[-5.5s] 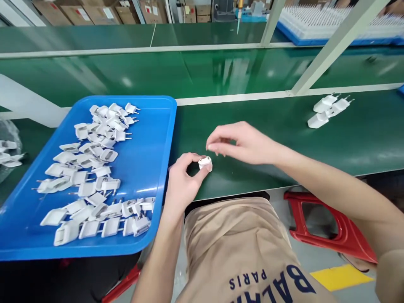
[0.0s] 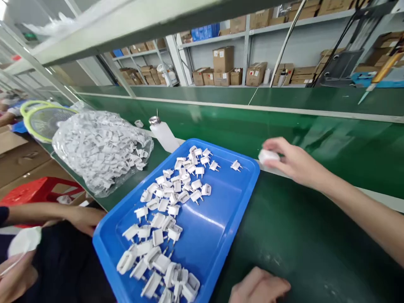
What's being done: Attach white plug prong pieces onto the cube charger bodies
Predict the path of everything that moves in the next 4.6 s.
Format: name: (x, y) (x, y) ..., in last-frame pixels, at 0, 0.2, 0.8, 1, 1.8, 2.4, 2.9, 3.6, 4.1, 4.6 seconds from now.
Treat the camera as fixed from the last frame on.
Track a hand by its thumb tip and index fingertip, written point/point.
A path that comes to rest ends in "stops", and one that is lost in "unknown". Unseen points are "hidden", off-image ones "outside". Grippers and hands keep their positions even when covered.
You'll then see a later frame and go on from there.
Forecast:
white cube charger body: (269, 157) (293, 228) (326, 267) (318, 269) (299, 272) (296, 274) (300, 277) (306, 282) (299, 288) (291, 283)
white plug prong piece: hidden hidden hidden (298, 251) (300, 279) (307, 286) (320, 292) outside outside outside
right hand: (259, 161)/(260, 150) (291, 233)/(285, 217) (308, 281)/(296, 261) (319, 263)/(312, 242) (317, 281)/(312, 277) (316, 286)/(307, 284) (314, 282)/(308, 280) (311, 278)/(301, 259) (311, 300)/(302, 276) outside/(302, 300)

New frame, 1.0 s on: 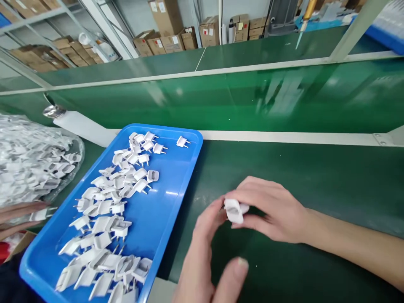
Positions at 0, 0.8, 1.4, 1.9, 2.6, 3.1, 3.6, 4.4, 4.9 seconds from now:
white cube charger body: (218, 232) (232, 229) (236, 229) (241, 231) (247, 233) (241, 240) (234, 238) (239, 239) (239, 239)
white plug prong piece: (235, 210) (248, 227) (256, 230) (266, 230) (285, 232) (277, 242) (265, 248) (271, 257) (266, 249)
left hand: (237, 246)/(219, 199) (249, 235)/(232, 226) (241, 231)/(233, 231) (243, 231)/(232, 237) (239, 229)/(228, 240) (230, 238)/(230, 241) (229, 242)/(229, 245) (231, 241)/(230, 245) (231, 238)/(227, 250)
right hand: (233, 220)/(227, 205) (240, 232)/(240, 229) (240, 236)/(235, 236) (240, 233)/(235, 233) (237, 231)/(229, 219) (235, 250)/(228, 233) (239, 250)/(231, 250) (234, 246)/(232, 251) (238, 242)/(232, 251)

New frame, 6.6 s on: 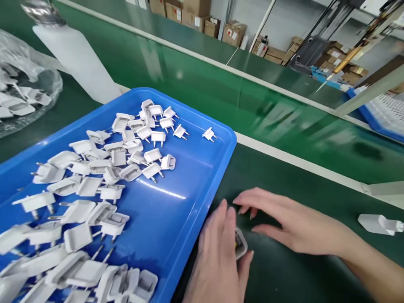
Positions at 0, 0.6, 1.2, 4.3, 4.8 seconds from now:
white cube charger body: (240, 243) (234, 248) (249, 258) (384, 231) hidden
white plug prong piece: (209, 134) (210, 134) (276, 252) hidden hidden
left hand: (238, 248)/(233, 209) (235, 251)/(235, 225) (242, 267)/(255, 237) unknown
right hand: (259, 226)/(241, 208) (216, 141)/(206, 136) (282, 261)/(274, 237) (393, 227)/(386, 227) (284, 149)/(274, 141)

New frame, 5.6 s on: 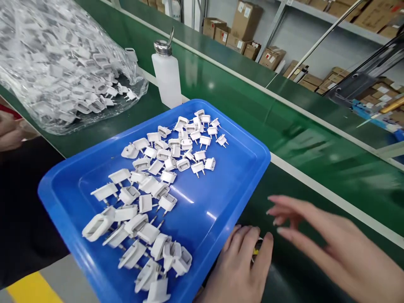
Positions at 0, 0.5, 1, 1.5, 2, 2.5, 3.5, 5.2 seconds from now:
white cube charger body: (257, 249) (259, 247) (268, 265) (269, 267) (274, 269) (273, 268) (275, 267) hidden
white plug prong piece: (210, 163) (252, 170) (290, 261) (294, 253) (284, 263) (283, 268) (279, 273) hidden
left hand: (257, 257)/(269, 233) (257, 256)/(259, 232) (264, 264)/(264, 254) (278, 276)/(271, 259) (293, 280)/(271, 259) (289, 277)/(270, 266) (285, 277)/(270, 270) unknown
right hand: (277, 227)/(264, 201) (248, 184)/(240, 170) (274, 275)/(292, 256) (290, 271)/(298, 256) (290, 297)/(285, 257) (299, 279)/(291, 275) (294, 280)/(283, 278) (243, 115)/(235, 105)

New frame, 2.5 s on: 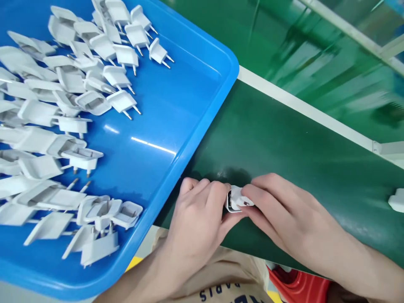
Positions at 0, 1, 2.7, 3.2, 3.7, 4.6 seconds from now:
white cube charger body: hidden hidden outside (222, 33) (196, 210) (228, 190)
white plug prong piece: (158, 52) (158, 52) (158, 52) (158, 52) (158, 52) (166, 81)
right hand: (252, 207)/(246, 204) (249, 208)/(238, 208) outside (214, 62)/(211, 39) (161, 86)/(144, 65) (177, 71)/(167, 69)

